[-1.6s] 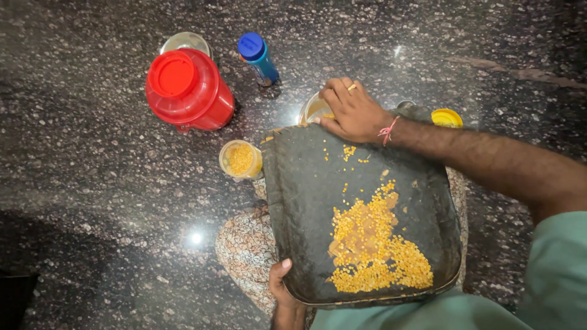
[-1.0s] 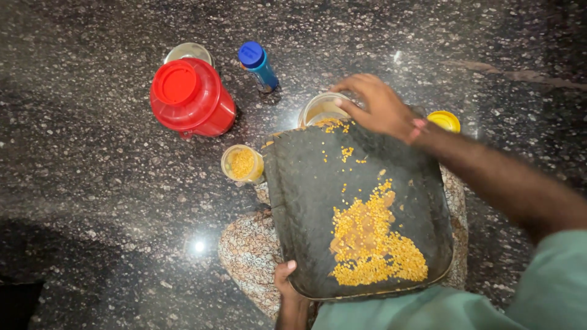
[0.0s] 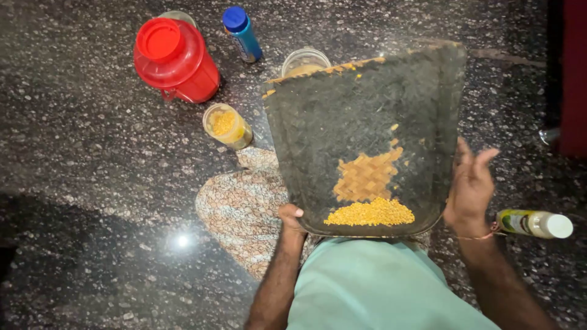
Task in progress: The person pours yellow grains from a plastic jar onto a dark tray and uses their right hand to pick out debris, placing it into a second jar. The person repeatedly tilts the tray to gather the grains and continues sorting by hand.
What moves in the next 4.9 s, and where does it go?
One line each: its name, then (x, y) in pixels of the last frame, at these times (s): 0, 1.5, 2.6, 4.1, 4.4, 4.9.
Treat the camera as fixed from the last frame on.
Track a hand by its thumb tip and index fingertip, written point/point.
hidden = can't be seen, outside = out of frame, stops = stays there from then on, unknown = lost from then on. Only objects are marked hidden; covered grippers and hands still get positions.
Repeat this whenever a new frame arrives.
dark winnowing tray: (364, 147) (362, 165) (364, 163) (356, 163) stops
pile of yellow grains: (370, 214) (378, 223) (372, 192) (369, 182) stops
left hand: (297, 209)/(316, 181) (299, 207)/(306, 196) (297, 217)/(307, 202) (294, 229)/(305, 204) (296, 228)/(309, 204) (295, 228)/(309, 208)
right hand: (495, 148)/(456, 131) (443, 158)/(428, 160) (438, 152)/(425, 155) (387, 189)/(391, 145) (373, 155)/(377, 129) (372, 187)/(351, 182)

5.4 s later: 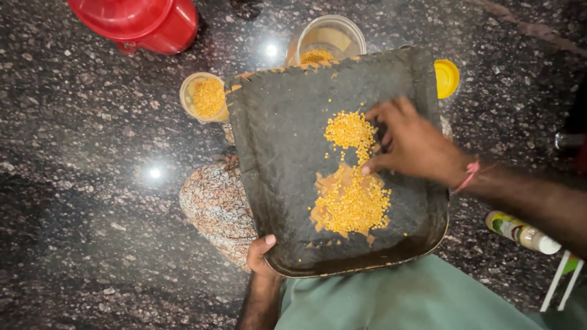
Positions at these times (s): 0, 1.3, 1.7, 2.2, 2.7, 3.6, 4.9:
right hand: (367, 166)/(372, 121) (346, 101)/(341, 89) (341, 118)/(353, 80) (326, 121)/(314, 111) (340, 72)/(337, 62) (321, 48)/(327, 28) (335, 110)/(308, 67)

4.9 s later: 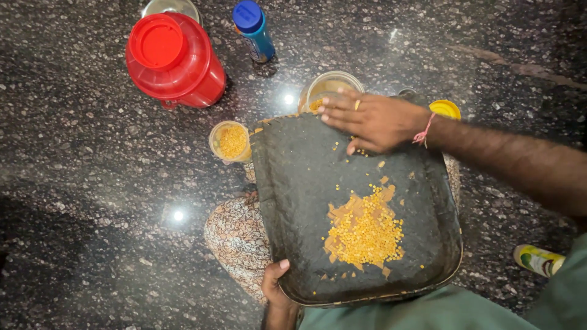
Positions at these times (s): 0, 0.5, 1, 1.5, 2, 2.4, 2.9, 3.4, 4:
dark winnowing tray: (357, 202) (355, 201) (356, 202) (353, 200) (355, 202) (356, 198) (354, 189) (354, 194) (355, 195)
pile of yellow grains: (364, 234) (364, 232) (364, 233) (362, 230) (363, 230) (366, 228) (364, 222) (373, 209) (368, 212)
left hand: (281, 262)/(299, 241) (280, 260)/(297, 240) (280, 261)/(296, 240) (279, 259)/(295, 239) (278, 258)/(295, 241) (280, 254)/(298, 234) stops
right hand: (346, 149)/(321, 114) (361, 151)/(332, 124) (365, 145)/(336, 117) (359, 119)/(353, 89) (344, 118)/(346, 82) (358, 147)/(350, 113) (370, 270)/(349, 259) (386, 181)/(378, 161) (357, 143)/(363, 122)

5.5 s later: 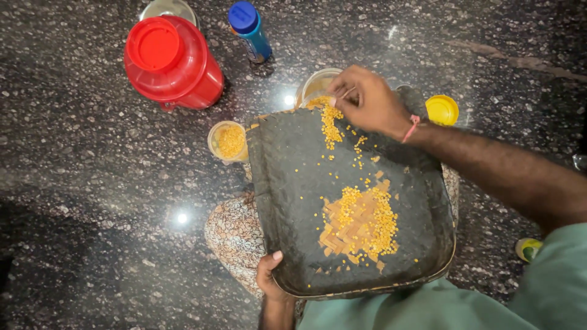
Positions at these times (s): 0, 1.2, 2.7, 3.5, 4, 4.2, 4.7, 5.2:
right hand: (330, 105)/(331, 95) (347, 125)/(351, 93) (325, 103)/(324, 84) (333, 105)/(337, 82) (327, 99)/(329, 84) (340, 114)/(337, 96) (340, 107)/(339, 86) (345, 102)/(346, 82)

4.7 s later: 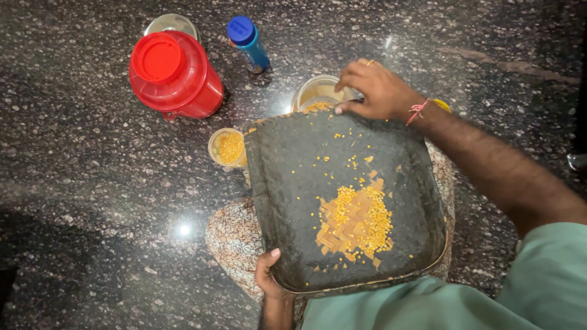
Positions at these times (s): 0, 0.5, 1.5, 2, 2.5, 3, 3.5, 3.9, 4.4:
pile of yellow grains: (358, 220) (359, 221) (359, 230) (358, 233) (361, 223) stops
right hand: (341, 110)/(340, 90) (346, 105)/(347, 86) (334, 165)/(321, 151) (351, 237)/(324, 232) (373, 211)/(369, 171) (351, 141)/(356, 124) (334, 126)/(337, 112) (337, 166)/(334, 153) (330, 183)/(314, 148)

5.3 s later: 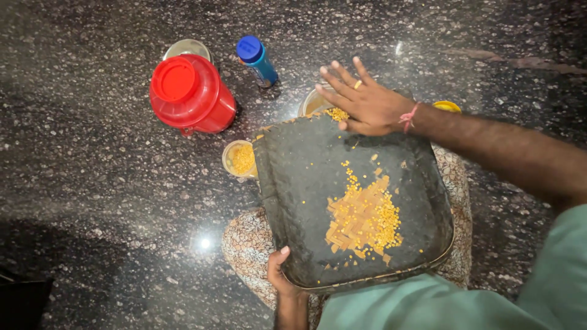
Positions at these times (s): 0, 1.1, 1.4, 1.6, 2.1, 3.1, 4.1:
dark winnowing tray: (352, 196) (348, 193) (358, 186) (368, 188) (380, 194) (389, 192) (383, 196)
pile of yellow grains: (368, 217) (368, 218) (378, 232) (381, 264) (375, 268) (376, 264) (374, 274)
left hand: (282, 250)/(298, 231) (298, 263)/(312, 236) (306, 258)/(320, 230) (311, 252)/(325, 224) (315, 255)/(332, 230) (316, 258)/(331, 230) (317, 263)/(332, 231)
right hand: (336, 127)/(318, 90) (428, 145)/(428, 130) (470, 186)/(437, 170) (492, 199)/(440, 172) (542, 198)/(478, 169) outside/(490, 170) (417, 246)/(408, 235)

